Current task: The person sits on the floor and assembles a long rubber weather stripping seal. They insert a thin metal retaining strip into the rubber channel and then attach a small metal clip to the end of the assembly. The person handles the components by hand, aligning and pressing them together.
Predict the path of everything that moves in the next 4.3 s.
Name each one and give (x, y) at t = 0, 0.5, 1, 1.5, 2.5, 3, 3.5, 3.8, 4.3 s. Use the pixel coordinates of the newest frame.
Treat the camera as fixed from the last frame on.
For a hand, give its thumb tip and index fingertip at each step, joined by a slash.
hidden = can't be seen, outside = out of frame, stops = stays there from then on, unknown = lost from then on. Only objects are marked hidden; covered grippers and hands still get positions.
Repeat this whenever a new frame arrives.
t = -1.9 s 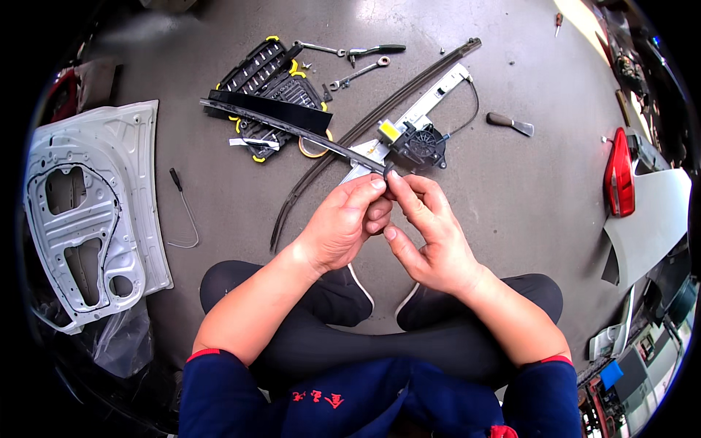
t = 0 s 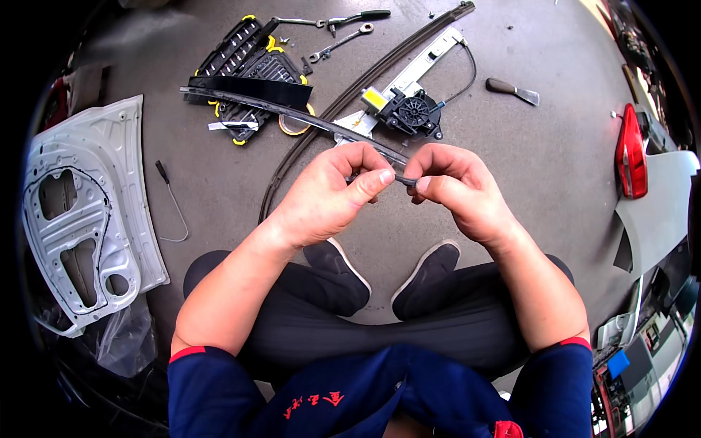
small dark end clip: (405, 181) (396, 173) (409, 173) (389, 162) (394, 166) (396, 170) (391, 158) (389, 156) (386, 168)
left hand: (395, 176)/(384, 182) (395, 182)/(383, 185) (379, 152)/(391, 155) (381, 160)/(376, 167) (388, 158)/(396, 169) (389, 154)/(396, 166) (370, 146)/(392, 155) (378, 152)/(392, 166) (383, 154)/(389, 173)
right hand: (423, 181)/(407, 176) (405, 185)/(401, 171) (421, 175)/(417, 174) (397, 173)/(392, 165) (402, 174)/(385, 153) (403, 161)/(391, 148) (400, 163)/(399, 166) (398, 161)/(396, 160) (398, 174)/(395, 162)

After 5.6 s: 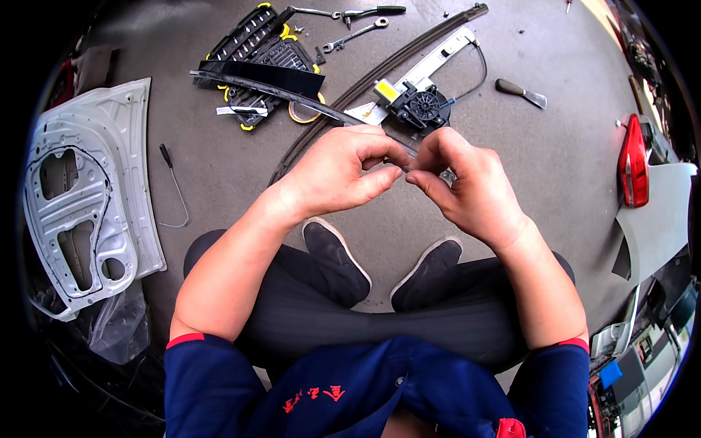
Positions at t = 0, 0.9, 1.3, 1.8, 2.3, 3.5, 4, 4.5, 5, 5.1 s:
small dark end clip: (405, 170) (415, 150) (430, 135) (419, 150) (428, 139) (443, 145) (428, 155) (434, 165) (421, 165) (421, 163)
left hand: (393, 166)/(402, 154) (405, 152)/(401, 150) (395, 134)/(406, 111) (408, 152)/(409, 144) (403, 157)/(394, 153) (398, 107)/(409, 106) (396, 107)/(409, 109) (412, 129)/(420, 131) (411, 142)/(420, 139) (410, 142)/(418, 139)
right hand: (415, 176)/(429, 160) (427, 150)/(430, 154) (437, 137)/(438, 132) (424, 155)/(423, 151) (433, 150)/(430, 144) (452, 151)/(451, 154) (432, 162)/(432, 164) (439, 173)/(437, 172) (425, 173)/(424, 170) (422, 170)/(422, 167)

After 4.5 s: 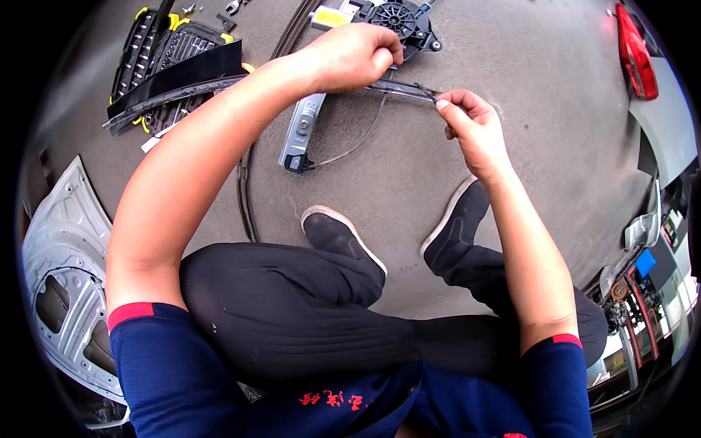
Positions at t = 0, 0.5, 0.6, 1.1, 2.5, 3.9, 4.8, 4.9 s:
long black weather strip with trim panel: (235, 80) (259, 78) (257, 77) (261, 78) (282, 77) (290, 76) stops
small dark end clip: (430, 95) (417, 101) (415, 98) (424, 99) (432, 96) hidden hidden hidden
left hand: (387, 58)/(398, 57) (390, 75)/(401, 68) (389, 76)/(398, 69) (375, 82)/(383, 75) (417, 97)/(409, 91) (423, 89)/(417, 85) (426, 90)/(420, 88) (428, 91)/(423, 88)
right hand: (442, 103)/(437, 104) (425, 110)/(422, 106) (421, 107)/(417, 103) (428, 104)/(427, 103) (438, 100)/(445, 103) (449, 95)/(443, 87) (439, 101)/(437, 98) (441, 100)/(437, 97)

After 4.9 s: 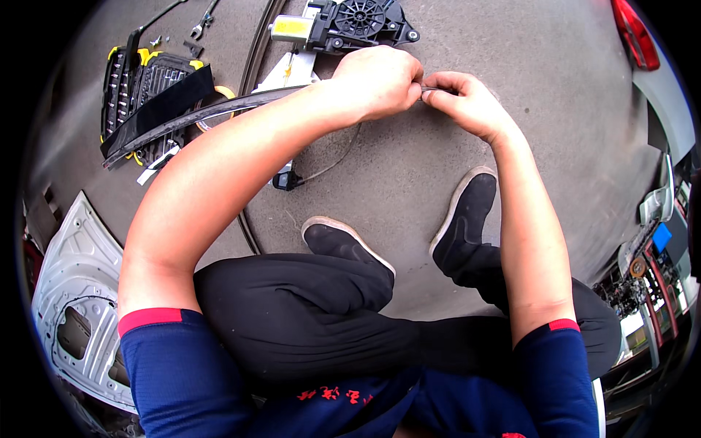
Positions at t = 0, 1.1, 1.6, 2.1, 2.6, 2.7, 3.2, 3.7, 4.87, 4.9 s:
long black weather strip with trim panel: (257, 99) (203, 113) (200, 116) (177, 137) (180, 136) (180, 137) (180, 138) stops
left hand: (411, 86)/(406, 83) (400, 80)/(396, 77) (388, 90)/(383, 85) (386, 95)/(383, 87) (388, 96)/(386, 89) (388, 97)/(386, 91) (394, 101)/(393, 93) (401, 106)/(402, 95) (387, 104)/(383, 96) (387, 103)/(384, 95)
right hand: (427, 94)/(424, 90) (421, 94)/(421, 87) (419, 99)/(420, 92) (404, 102)/(415, 95) (413, 103)/(414, 96) (415, 104)/(415, 96) (425, 112)/(417, 108) (414, 117)/(418, 109) (412, 113)/(421, 108) (411, 111)/(420, 107)

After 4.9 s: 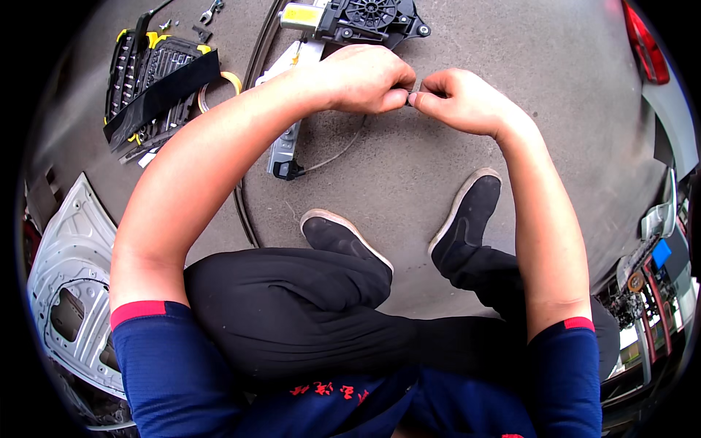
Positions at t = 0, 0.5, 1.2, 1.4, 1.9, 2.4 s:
long black weather strip with trim panel: (181, 126) (177, 127) (177, 127) (177, 126) (176, 128) (279, 97)
left hand: (395, 97)/(392, 89) (394, 95)/(395, 86) (396, 92)/(395, 83) (396, 90)/(395, 83) (399, 90)/(397, 83) (368, 59)/(385, 61)
right hand: (418, 107)/(429, 103) (418, 101)/(428, 103) (429, 94)/(432, 98) (432, 99)/(431, 94) (435, 92)/(429, 98) (439, 88)/(424, 87)

